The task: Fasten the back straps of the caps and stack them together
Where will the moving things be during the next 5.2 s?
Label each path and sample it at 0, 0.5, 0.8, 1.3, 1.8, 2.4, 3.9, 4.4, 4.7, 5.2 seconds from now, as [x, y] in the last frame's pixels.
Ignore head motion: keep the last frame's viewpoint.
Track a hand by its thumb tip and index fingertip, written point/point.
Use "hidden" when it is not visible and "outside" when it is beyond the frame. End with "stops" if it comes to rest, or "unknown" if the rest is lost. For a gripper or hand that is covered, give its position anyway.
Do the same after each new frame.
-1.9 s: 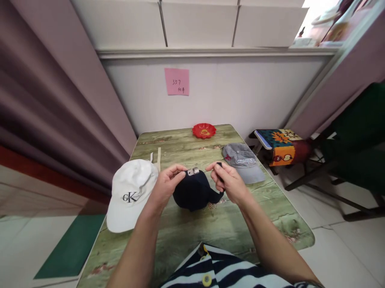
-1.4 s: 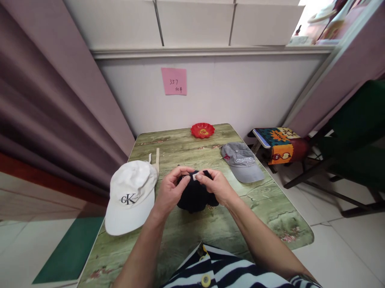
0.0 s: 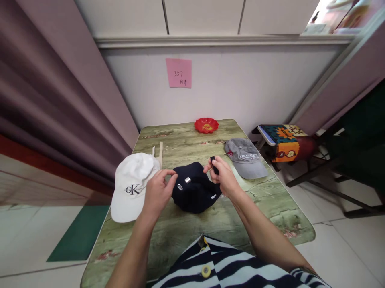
navy blue baseball cap: [195, 190] [196, 184] [197, 182] [197, 186] [197, 185] [194, 186] [198, 190] stops
left hand: [177, 175]/[176, 176] [187, 177]/[188, 170] [190, 171]/[187, 170] [195, 175]/[192, 170] [195, 174]/[195, 166] [190, 173]/[188, 168] [192, 175]/[192, 168] [193, 177]/[193, 169] [193, 178]/[192, 170] [195, 181]/[195, 173]
right hand: [211, 160]/[210, 162] [207, 164]/[208, 166] [202, 167]/[200, 168] [192, 172]/[195, 174] [196, 170]/[196, 173] [198, 165]/[200, 171] [200, 168]/[203, 167] [201, 168]/[203, 167] [200, 169]/[202, 167] [199, 172]/[201, 169]

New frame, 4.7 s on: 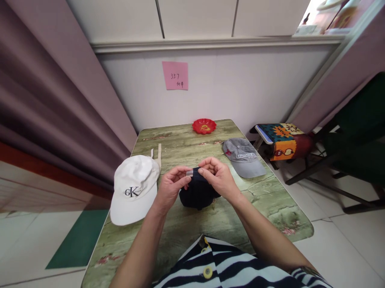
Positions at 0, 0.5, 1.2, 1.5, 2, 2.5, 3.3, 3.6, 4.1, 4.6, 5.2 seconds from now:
navy blue baseball cap: [197, 190] [198, 192] [199, 193] [198, 193] [196, 193] [194, 195] [197, 192] [198, 193] [200, 194] [197, 195] [200, 200]
left hand: [191, 178]/[190, 171] [193, 182]/[193, 174] [195, 184]/[195, 175] [195, 184]/[195, 175] [194, 180]/[194, 174] [193, 180]/[193, 175] [191, 178]/[191, 173] [195, 182]/[195, 176] [191, 181]/[195, 181] [182, 187]/[181, 188] [195, 197]/[191, 197]
right hand: [198, 169]/[200, 168] [197, 172]/[198, 169] [198, 175]/[200, 169] [197, 175]/[200, 169] [196, 174]/[197, 172] [200, 175]/[197, 169] [202, 178]/[203, 183] [199, 178]/[201, 182] [204, 174]/[199, 180] [206, 192]/[207, 194] [206, 200]/[206, 201]

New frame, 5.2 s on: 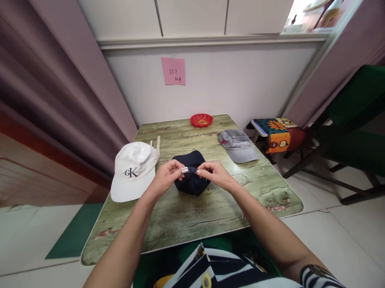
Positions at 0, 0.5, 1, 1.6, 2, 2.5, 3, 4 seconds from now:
left hand: [187, 170]/[183, 172] [191, 176]/[189, 170] [191, 173]/[189, 172] [189, 176]/[188, 178] [192, 177]/[189, 178] [193, 176]/[189, 173] [186, 178]/[187, 178] [175, 173]/[177, 175]
right hand: [197, 172]/[197, 176] [197, 171]/[197, 174] [197, 172]/[197, 175] [194, 171]/[195, 173] [190, 175]/[193, 176] [192, 175]/[192, 175] [202, 167]/[202, 177] [204, 180]/[206, 179]

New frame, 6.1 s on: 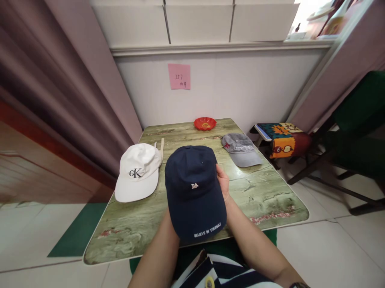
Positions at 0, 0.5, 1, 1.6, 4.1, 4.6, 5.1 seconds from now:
navy blue baseball cap: [194, 189] [193, 182] [199, 181] [187, 175] [242, 145] stops
right hand: [212, 166]/[203, 164] [209, 164]/[197, 165] [215, 162]/[204, 163] [213, 187]/[208, 183] [245, 170]/[245, 171] [221, 166]/[223, 170] [222, 167]/[223, 170]

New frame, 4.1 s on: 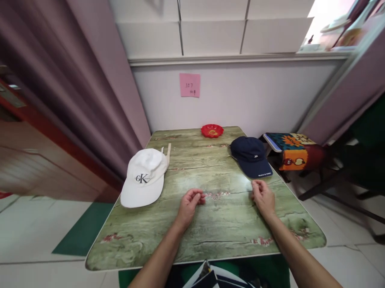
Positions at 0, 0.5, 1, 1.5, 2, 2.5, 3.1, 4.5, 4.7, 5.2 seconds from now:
white CK baseball cap: [144, 176] [147, 175] [146, 175] [141, 167] [188, 166] [212, 174] [213, 174] [212, 166] [211, 169] [209, 171]
left hand: [202, 195]/[202, 194] [149, 156]/[137, 151] [145, 156]/[138, 157] [131, 150]/[126, 153] [177, 147]/[173, 151] [187, 161]/[190, 168] [188, 163]/[198, 156] [204, 148]/[203, 149] [199, 158]/[199, 160] [196, 169]/[196, 165]
right hand: [254, 183]/[254, 183] [228, 177]/[230, 181] [229, 178]/[230, 181] [230, 178]/[231, 180] [222, 164]/[206, 167] [224, 162]/[214, 161] [230, 159]/[221, 156] [220, 163]/[220, 159] [223, 165]/[223, 162] [235, 156]/[232, 149]

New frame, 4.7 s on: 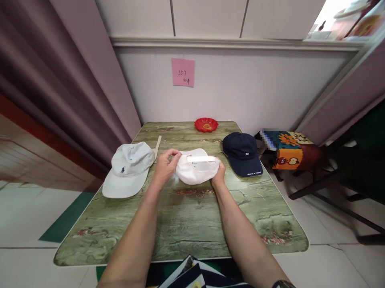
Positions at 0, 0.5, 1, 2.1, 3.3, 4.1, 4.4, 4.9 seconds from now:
white CK baseball cap: [197, 167] [194, 169] [190, 172] [181, 178] [180, 182] [180, 182] [180, 183] [182, 184]
left hand: [181, 155]/[182, 157] [178, 166]/[179, 163] [184, 172]/[187, 166] [176, 173]/[176, 169] [172, 173]/[172, 171] [175, 175]/[176, 172] [177, 176]/[177, 173] [176, 178]/[176, 175]
right hand: [211, 163]/[211, 160] [220, 155]/[218, 147] [194, 181]/[196, 183] [183, 171]/[185, 172] [185, 175]/[184, 174] [184, 178]/[183, 178] [187, 178]/[184, 178] [188, 179]/[186, 177]

